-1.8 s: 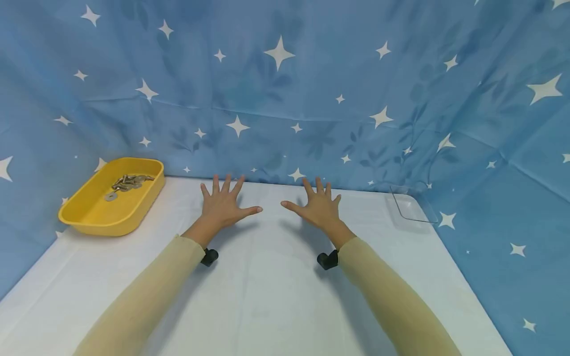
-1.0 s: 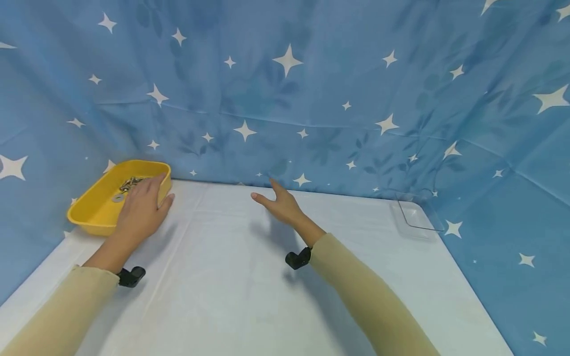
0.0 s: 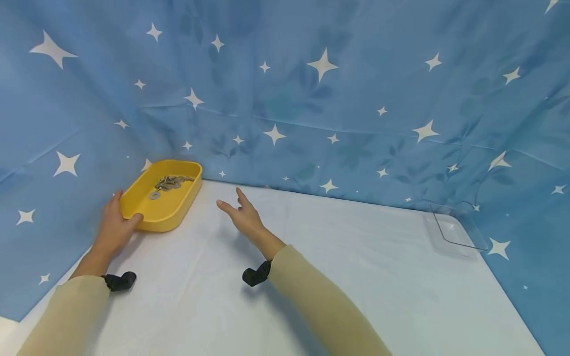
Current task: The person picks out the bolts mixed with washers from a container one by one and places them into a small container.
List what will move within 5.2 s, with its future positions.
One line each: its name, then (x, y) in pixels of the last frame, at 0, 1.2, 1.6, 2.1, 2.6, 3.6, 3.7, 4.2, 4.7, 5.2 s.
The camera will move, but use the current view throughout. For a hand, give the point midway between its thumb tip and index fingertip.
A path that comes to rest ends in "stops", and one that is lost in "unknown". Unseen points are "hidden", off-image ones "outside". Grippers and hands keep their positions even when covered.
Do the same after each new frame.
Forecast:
yellow plastic tray: (161, 195) (196, 203) (207, 204) (228, 207) (251, 210) (305, 215) (310, 215) (331, 217) stops
metal bolt: (189, 179) (221, 188) (229, 187) (247, 190) (270, 194) (317, 199) (322, 199) (337, 199) stops
left hand: (129, 202) (178, 197) (186, 198) (208, 206) (233, 209) (288, 214) (294, 214) (313, 218) (307, 199) (307, 199)
right hand: (231, 193) (219, 207) (229, 208) (255, 211) (279, 215) (336, 221) (342, 222) (361, 223) stops

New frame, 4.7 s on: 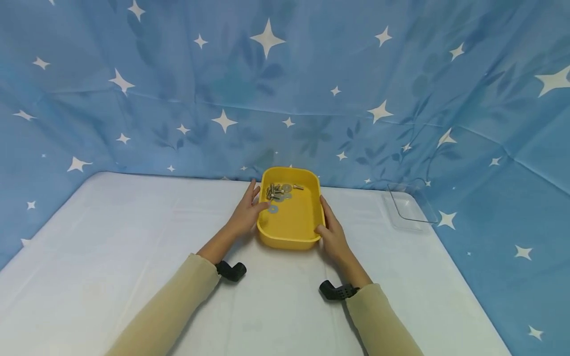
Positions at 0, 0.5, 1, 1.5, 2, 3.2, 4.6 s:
right hand: (323, 212) (323, 212) (325, 208) (326, 197) (310, 184) (301, 186) (292, 190)

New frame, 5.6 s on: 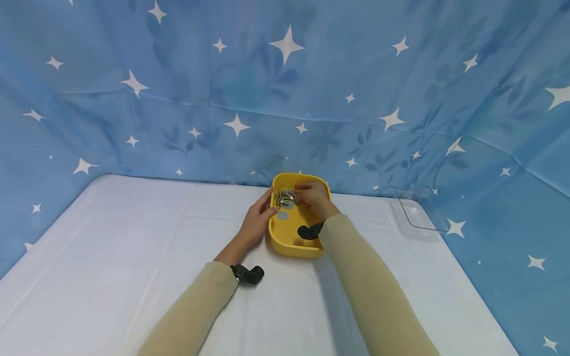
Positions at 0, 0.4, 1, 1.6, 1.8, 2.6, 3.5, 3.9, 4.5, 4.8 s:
metal bolt: (295, 193) (293, 192) (290, 191) (293, 191) (296, 187) (333, 181) (397, 190) (407, 200) (405, 206) (401, 208)
right hand: (299, 192) (297, 192) (295, 189) (297, 191) (299, 187) (336, 182) (401, 189) (412, 197) (408, 204) (404, 208)

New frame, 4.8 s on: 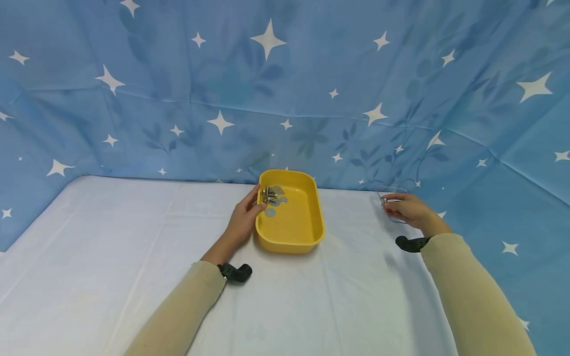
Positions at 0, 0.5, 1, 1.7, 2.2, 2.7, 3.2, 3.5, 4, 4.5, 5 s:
small clear container: (399, 210) (392, 212) (376, 214) stops
metal bolt: (386, 202) (378, 205) (363, 205) (361, 201) (359, 199) (356, 203) hidden hidden hidden hidden hidden
right hand: (389, 201) (381, 204) (366, 206) (365, 200) (363, 199) (360, 203) (360, 203) (360, 204) (360, 205) (366, 198) (349, 185)

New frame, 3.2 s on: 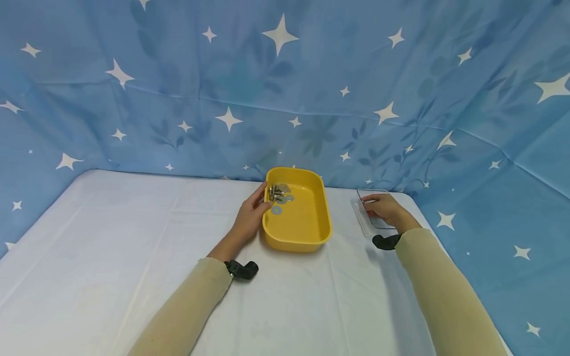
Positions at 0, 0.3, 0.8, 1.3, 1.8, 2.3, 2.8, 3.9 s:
right hand: (367, 203) (367, 204) (367, 205) (374, 198) (357, 184) (330, 187) (306, 190) (282, 196)

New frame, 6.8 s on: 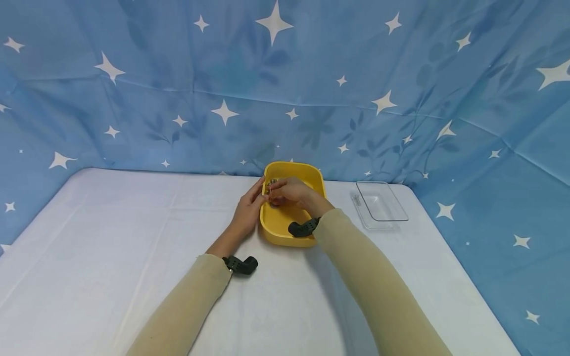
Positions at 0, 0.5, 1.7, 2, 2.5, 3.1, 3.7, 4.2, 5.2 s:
metal bolt: (271, 189) (280, 186) (344, 179) (355, 179) (361, 183) (365, 189) (365, 196) hidden hidden
right hand: (272, 192) (285, 186) (346, 179) (358, 179) (366, 184) (369, 187) (369, 196) (369, 196) (371, 189)

